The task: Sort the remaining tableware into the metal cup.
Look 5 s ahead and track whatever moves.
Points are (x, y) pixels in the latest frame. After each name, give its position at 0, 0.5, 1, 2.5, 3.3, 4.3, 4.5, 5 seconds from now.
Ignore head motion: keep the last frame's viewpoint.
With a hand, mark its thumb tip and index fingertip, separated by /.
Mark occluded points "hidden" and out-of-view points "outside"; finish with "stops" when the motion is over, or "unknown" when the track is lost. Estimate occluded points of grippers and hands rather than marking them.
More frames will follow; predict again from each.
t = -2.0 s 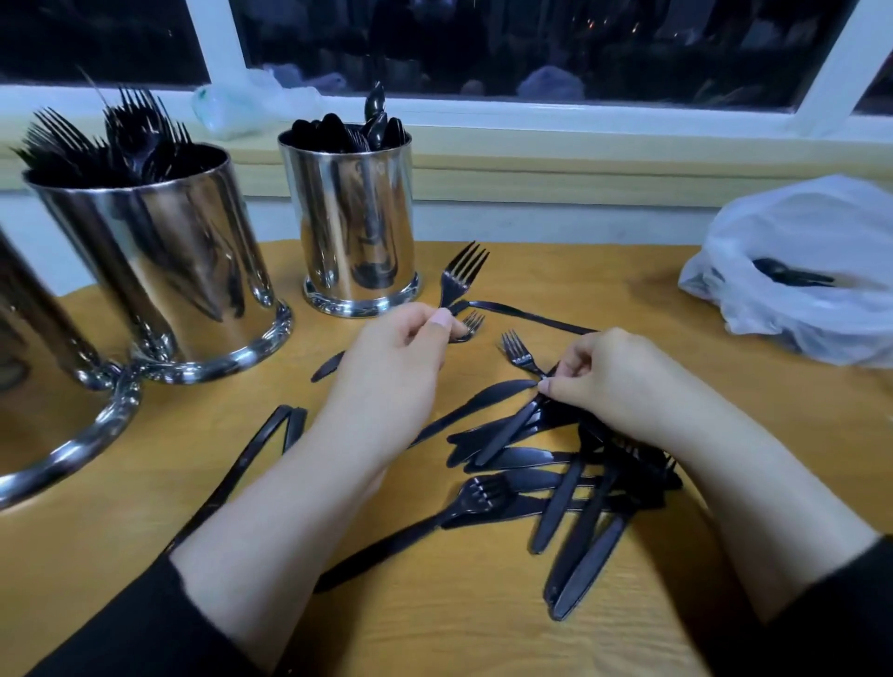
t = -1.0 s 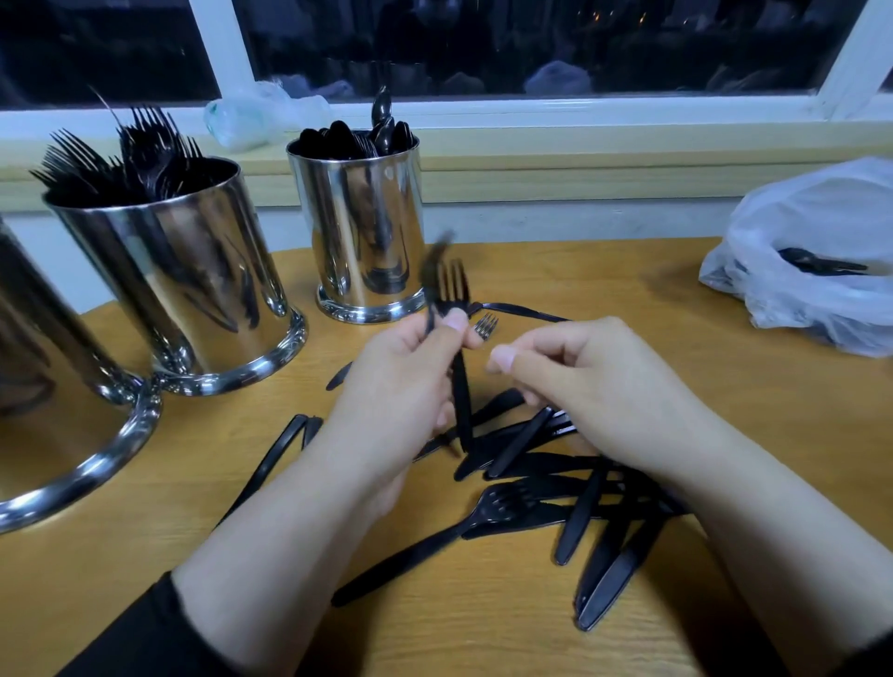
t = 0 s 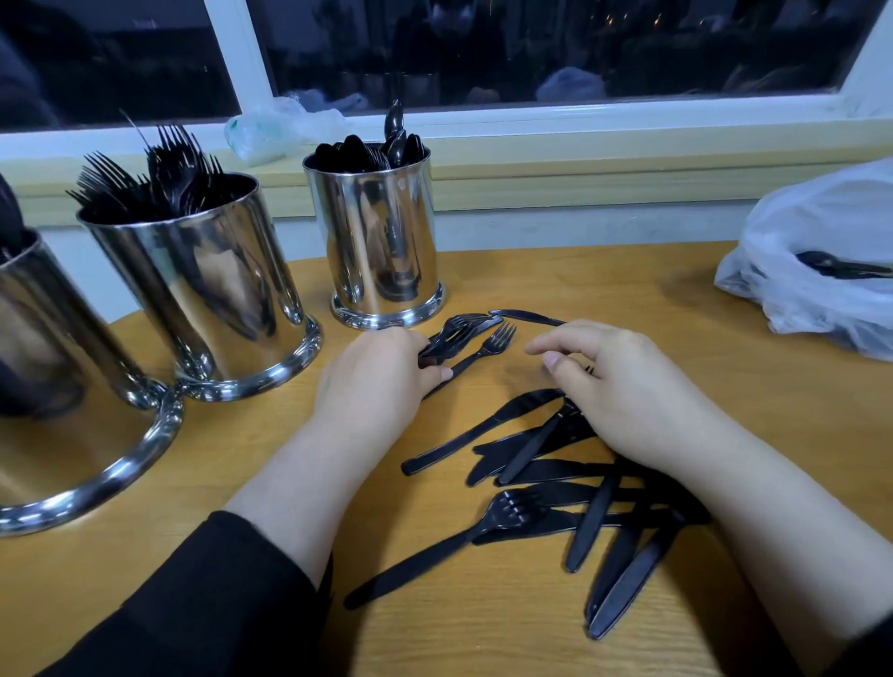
bunch of black plastic forks: (438, 348) (445, 346) (467, 319) (515, 334) (523, 330) (500, 319) (502, 319) (537, 344)
black plastic fork: (462, 364) (469, 365) (513, 379) (534, 341) hidden hidden hidden hidden
black plastic fork: (539, 438) (539, 438) (539, 438) (539, 438) (539, 438) (540, 432) (538, 402) (543, 347)
left hand: (448, 361)/(414, 374) (461, 375)/(433, 382) (491, 327)/(505, 364) (521, 353)/(517, 395) (514, 343)/(543, 356) (494, 330)/(515, 353) (501, 333)/(517, 358) (526, 349)/(556, 377)
right hand: (550, 348)/(519, 346) (559, 334)/(544, 324) (543, 330)/(541, 338) (535, 311)/(550, 374) (564, 296)/(550, 331) (584, 372)/(590, 378) (601, 340)/(606, 352) (574, 320)/(577, 324)

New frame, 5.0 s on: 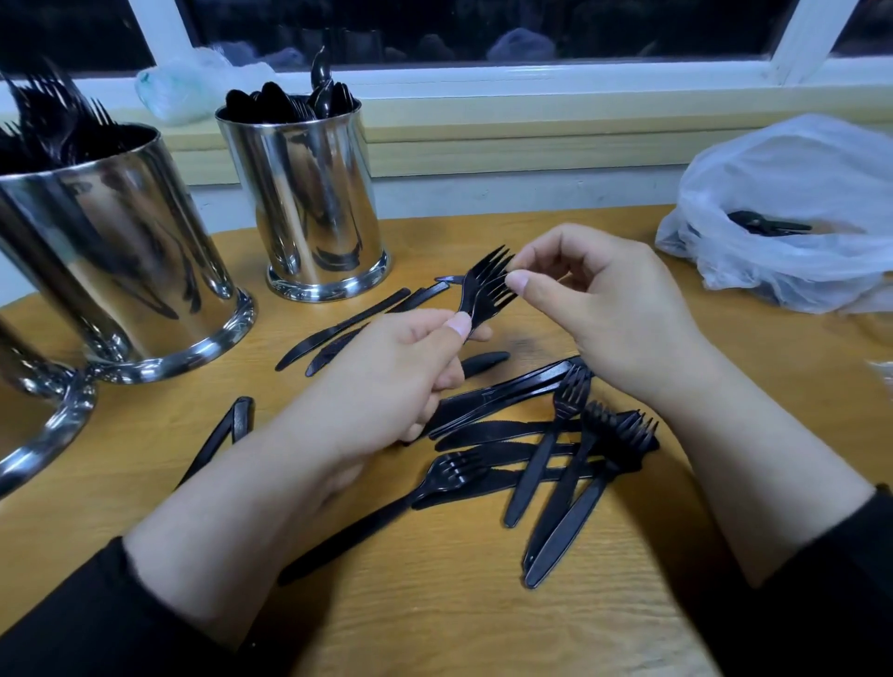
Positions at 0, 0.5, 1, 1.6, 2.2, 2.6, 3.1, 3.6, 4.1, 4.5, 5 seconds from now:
bunch of black plastic forks: (473, 303) (463, 298) (439, 314) (439, 343) (367, 342) (406, 359) (433, 371) (495, 380) (502, 374) (502, 376) (476, 362)
black plastic fork: (544, 448) (549, 461) (546, 444) (467, 378) hidden hidden hidden hidden hidden hidden hidden
black plastic fork: (382, 515) (382, 515) (382, 515) (382, 515) (435, 575) (434, 447) hidden hidden hidden hidden hidden
black plastic fork: (587, 500) (587, 500) (587, 500) (587, 500) (587, 500) (587, 500) (587, 500) (582, 497) (570, 497) (497, 442) hidden
left hand: (462, 308)/(494, 336) (448, 305)/(469, 343) (441, 334)/(452, 364) (439, 351)/(465, 391) (386, 360)/(400, 376) (416, 388)/(429, 418) (456, 395)/(458, 422) (521, 401)/(494, 446) (525, 403)/(525, 430) (523, 389)/(548, 419) (487, 378)/(509, 407)
right hand: (510, 277)/(513, 280) (571, 370)/(583, 371) (580, 339)/(588, 349) (510, 315)/(512, 319) (484, 490)/(464, 492) (501, 391)/(497, 396) (603, 325)/(608, 357) (622, 430)/(631, 421) (636, 398)/(642, 399) (565, 355)/(580, 359) (587, 413)/(598, 415)

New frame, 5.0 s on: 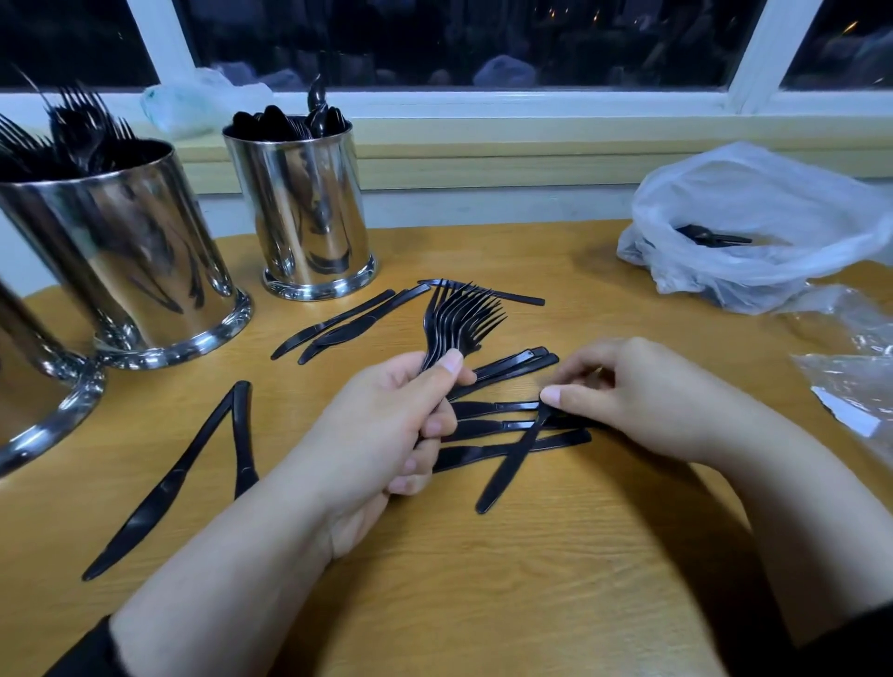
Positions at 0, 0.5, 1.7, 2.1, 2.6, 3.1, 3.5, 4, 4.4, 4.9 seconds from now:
bunch of black plastic forks: (445, 343) (448, 344) (454, 343) (446, 353) (326, 299) (137, 240) outside (60, 118) (91, 137) (91, 137)
black plastic fork: (520, 449) (522, 446) (480, 339) hidden hidden hidden hidden hidden hidden hidden
black plastic knife: (169, 482) (169, 482) (169, 482) (169, 482) (169, 482) (169, 482) (169, 482) (169, 482) (169, 482) (106, 494)
black plastic knife: (244, 452) (244, 452) (244, 452) (244, 452) (244, 452) (244, 452) (244, 452) (244, 452) (244, 452) (237, 474)
left hand: (454, 355)/(474, 383) (456, 357)/(476, 385) (475, 356)/(485, 393) (483, 387)/(476, 412) (349, 321)/(353, 337) (124, 251)/(147, 260) outside outside (25, 272)/(65, 281) (153, 448)/(210, 420)
right hand: (542, 391)/(554, 394) (539, 413)/(530, 380) (495, 323)/(520, 304) (465, 311)/(453, 327) (326, 233)/(346, 276) (97, 151)/(97, 182) outside outside/(34, 56) (40, 45)/(66, 41) (256, 460)/(214, 459)

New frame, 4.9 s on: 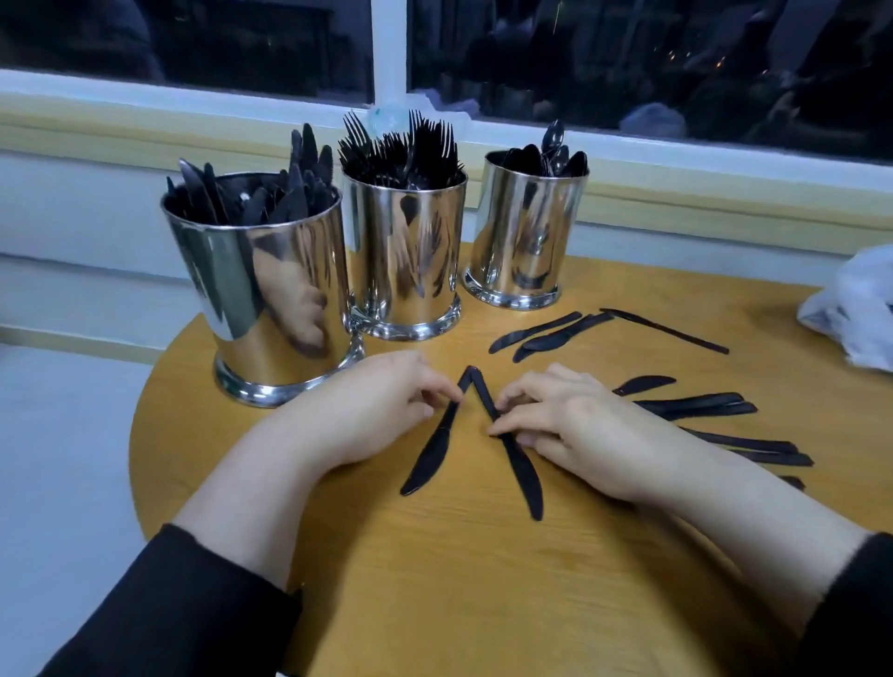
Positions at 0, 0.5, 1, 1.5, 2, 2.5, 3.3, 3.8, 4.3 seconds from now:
black plastic knife: (440, 433) (477, 443) (485, 445) (550, 436) (674, 342) hidden hidden hidden hidden
black plastic knife: (509, 442) (536, 453) (575, 452) (695, 368) (669, 386) hidden hidden hidden hidden
bunch of black plastic knives: hidden hidden hidden hidden hidden (608, 331) (610, 327) (546, 302) (543, 309)
black plastic knife: (788, 483) (788, 483) (788, 483) (788, 483) (788, 483) (705, 475) (709, 372) (563, 342) hidden
black plastic knife: (631, 387) (631, 387) (631, 387) (631, 387) (631, 387) (631, 387) (631, 387) (624, 404) (610, 370)
left hand: (435, 406)/(471, 394) (465, 428)/(471, 425) (470, 428)/(470, 427) (526, 428)/(519, 423) (662, 349)/(654, 383) (622, 331)/(637, 350) (638, 322)/(646, 352) (560, 294)/(575, 335) (558, 303)/(569, 321)
right hand: (515, 435)/(475, 426) (538, 445)/(536, 443) (579, 451)/(562, 454) (679, 365)/(672, 370) (652, 393)/(657, 404) (716, 484)/(715, 467) (705, 381)/(717, 392) (601, 383)/(633, 394) (613, 362)/(620, 385)

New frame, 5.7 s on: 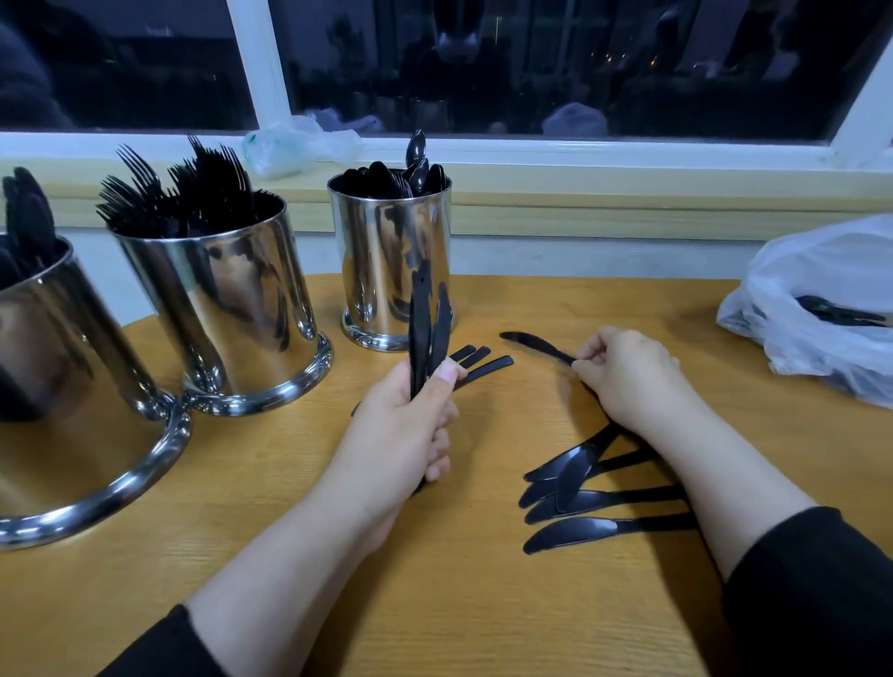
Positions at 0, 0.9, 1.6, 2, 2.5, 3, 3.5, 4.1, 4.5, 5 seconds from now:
bunch of black plastic knives: (426, 356) (421, 360) (426, 361) (451, 364) (419, 358) (438, 372) (449, 372) (419, 367) stops
black plastic knife: (568, 359) (415, 374) hidden hidden hidden hidden hidden hidden hidden hidden
black plastic knife: (586, 458) (593, 457) (569, 412) (495, 429) (438, 391) (453, 397) hidden hidden hidden hidden
black plastic knife: (583, 452) (583, 452) (583, 452) (583, 452) (573, 442) (569, 433) (506, 413) (447, 386) (444, 374) (447, 377)
black plastic knife: (593, 470) (593, 470) (593, 470) (593, 470) (593, 470) (593, 470) (593, 470) (567, 449) (630, 491) (625, 521)
black plastic knife: (608, 498) (608, 498) (608, 498) (608, 498) (608, 498) (608, 498) (608, 498) (608, 498) (608, 498) (610, 519)
left hand: (447, 358)/(463, 372) (446, 339)/(450, 402) (452, 351)/(467, 381) (491, 359)/(493, 387) (443, 332)/(453, 382) (474, 360)/(467, 396) (489, 362)/(479, 403) (440, 344)/(447, 359) stops
right hand: (579, 356)/(579, 361) (598, 454)/(571, 438) (573, 400)/(572, 416) (514, 400)/(513, 423) (583, 456)/(583, 440) (568, 436)/(578, 434) (536, 390)/(532, 394) (577, 442)/(582, 442) (633, 474)/(627, 488) (627, 533)/(618, 504)

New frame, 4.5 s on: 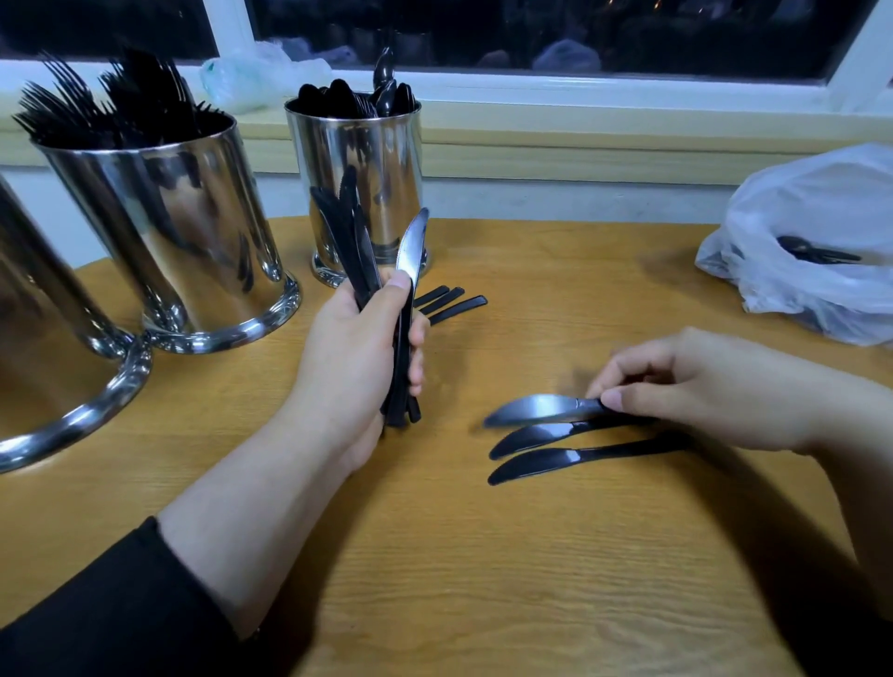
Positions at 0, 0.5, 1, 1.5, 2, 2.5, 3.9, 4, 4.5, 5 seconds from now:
bunch of black plastic knives: (381, 290) (385, 292) (372, 287) (368, 297) (369, 298) (258, 255) (321, 282) (325, 281) (331, 287) (338, 288)
black plastic knife: (586, 409) (583, 441) (562, 421) (552, 327) (373, 283) hidden hidden hidden hidden hidden
black plastic knife: (569, 429) (573, 447) (562, 424) (556, 334) (403, 302) hidden hidden hidden hidden hidden
black plastic knife: (586, 455) (571, 455) (559, 428) (554, 336) (403, 305) hidden hidden hidden hidden hidden
small bunch of black plastic knives: (444, 304) (444, 304) (444, 304) (444, 304) (444, 304) (393, 324) (452, 334) (454, 325) (448, 337) (460, 326)
left hand: (400, 269)/(405, 285) (404, 269)/(408, 285) (391, 264)/(399, 275) (383, 265)/(401, 273) (422, 277)/(410, 305) (291, 223)/(295, 271) (358, 267)/(352, 302) (361, 267)/(358, 300) (368, 267)/(366, 306) (374, 271)/(362, 312)
right hand: (596, 402)/(589, 414) (588, 459)/(581, 432) (563, 432)/(568, 426) (555, 339)/(553, 345) (415, 341)/(392, 318) (450, 331)/(433, 303) (475, 346)/(473, 345) (476, 338)/(478, 342) (453, 348)/(465, 340) (475, 334)/(486, 339)

